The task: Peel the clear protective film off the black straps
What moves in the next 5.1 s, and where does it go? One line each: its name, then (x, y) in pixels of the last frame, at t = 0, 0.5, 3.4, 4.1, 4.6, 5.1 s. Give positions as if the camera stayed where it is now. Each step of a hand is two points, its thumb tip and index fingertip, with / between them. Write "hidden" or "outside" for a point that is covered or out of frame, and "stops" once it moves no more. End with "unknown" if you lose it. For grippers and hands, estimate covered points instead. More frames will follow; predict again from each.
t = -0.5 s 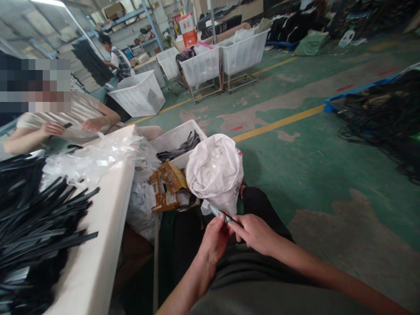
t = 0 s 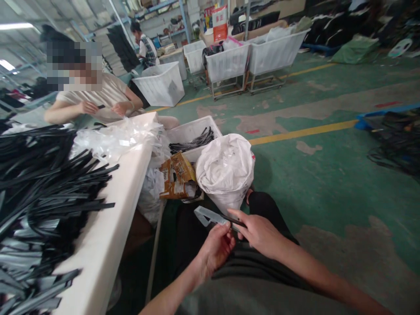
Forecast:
black strap: (233, 221) (248, 227) hidden hidden hidden hidden
clear plastic film sleeve: (210, 216) (219, 216) hidden hidden hidden hidden
black strap: hidden hidden (264, 137) (279, 170) (298, 214) (234, 207)
clear plastic film sleeve: hidden hidden hidden (213, 174) (215, 182) (232, 215)
left hand: (228, 221)/(227, 225) (226, 216)/(224, 220) (210, 161)/(208, 162) (216, 169)/(215, 173) (213, 185)/(215, 184) (236, 238)/(246, 239)
right hand: (242, 226)/(231, 211) (254, 227)/(240, 211) (268, 133)/(266, 131) unknown

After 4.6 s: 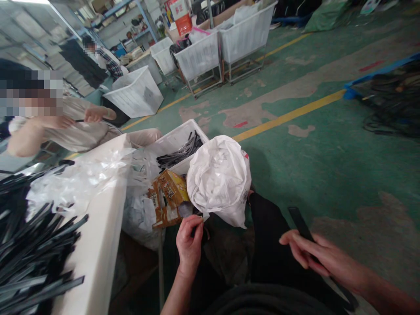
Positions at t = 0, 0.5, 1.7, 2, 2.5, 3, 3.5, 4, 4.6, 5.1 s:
black strap: (314, 254) (231, 256) (232, 256) (234, 253) (259, 302) (244, 274) (242, 271) (242, 279) stops
clear plastic film sleeve: (202, 219) (226, 289) (239, 290) (243, 290) (222, 250) (222, 251) (222, 248) (220, 251) (225, 254) (229, 261)
left hand: (200, 224)/(203, 223) outside (225, 264)/(240, 273) (252, 302)/(255, 294) (215, 243)/(221, 248) (220, 246)/(221, 247) (220, 244)/(221, 245) (215, 242)/(217, 249) (220, 248)/(220, 248) (225, 253)/(226, 254)
right hand: (290, 233)/(282, 243) (221, 260)/(234, 275) (230, 262)/(237, 272) (230, 259)/(236, 266) (247, 310)/outside (237, 289)/(247, 310) (236, 287)/(246, 311) (234, 296)/outside (232, 292)/outside (233, 290)/outside

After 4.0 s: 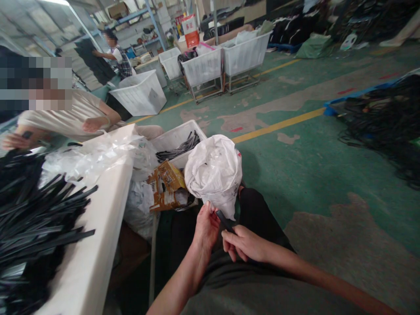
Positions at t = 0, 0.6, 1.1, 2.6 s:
black strap: (227, 224) (225, 222) (226, 223) (257, 233)
clear plastic film sleeve: (212, 207) (215, 208) (219, 213) (213, 228)
left hand: (209, 200)/(210, 207) (212, 202)/(212, 206) (216, 207)/(216, 211) (222, 227)/(221, 231)
right hand: (220, 232)/(227, 251) (219, 231)/(226, 253) (220, 230)/(226, 254) (239, 226)/(227, 213)

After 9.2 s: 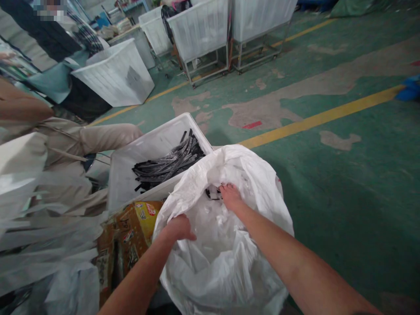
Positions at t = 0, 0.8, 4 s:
black strap: (213, 193) (215, 230) outside
white woven sack: (223, 229) (231, 235) (231, 235)
left hand: (196, 240)/(189, 234) (214, 227)/(217, 227) outside
right hand: (219, 197)/(219, 190) (230, 237)/(226, 237) outside/(280, 305)

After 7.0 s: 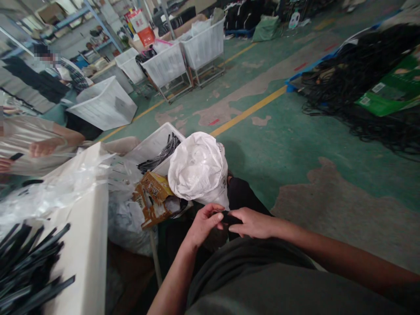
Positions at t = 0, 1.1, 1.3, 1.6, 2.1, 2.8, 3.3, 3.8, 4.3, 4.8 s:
black strap: (230, 220) (229, 190) (232, 184) (235, 183) (235, 181) (203, 209) (204, 204) (198, 199) (211, 203) (216, 220)
clear plastic film sleeve: hidden hidden hidden (192, 176) (188, 182) (192, 202) (211, 229) (214, 232) (196, 219) (191, 222)
right hand: (230, 229)/(227, 228) (227, 191)/(232, 198) (230, 185)/(234, 193) (231, 183)/(235, 192) (231, 183)/(235, 191) (206, 213)/(203, 213) (207, 210)/(214, 216) (202, 205)/(206, 209) (213, 209)/(217, 217) (220, 224)/(226, 229)

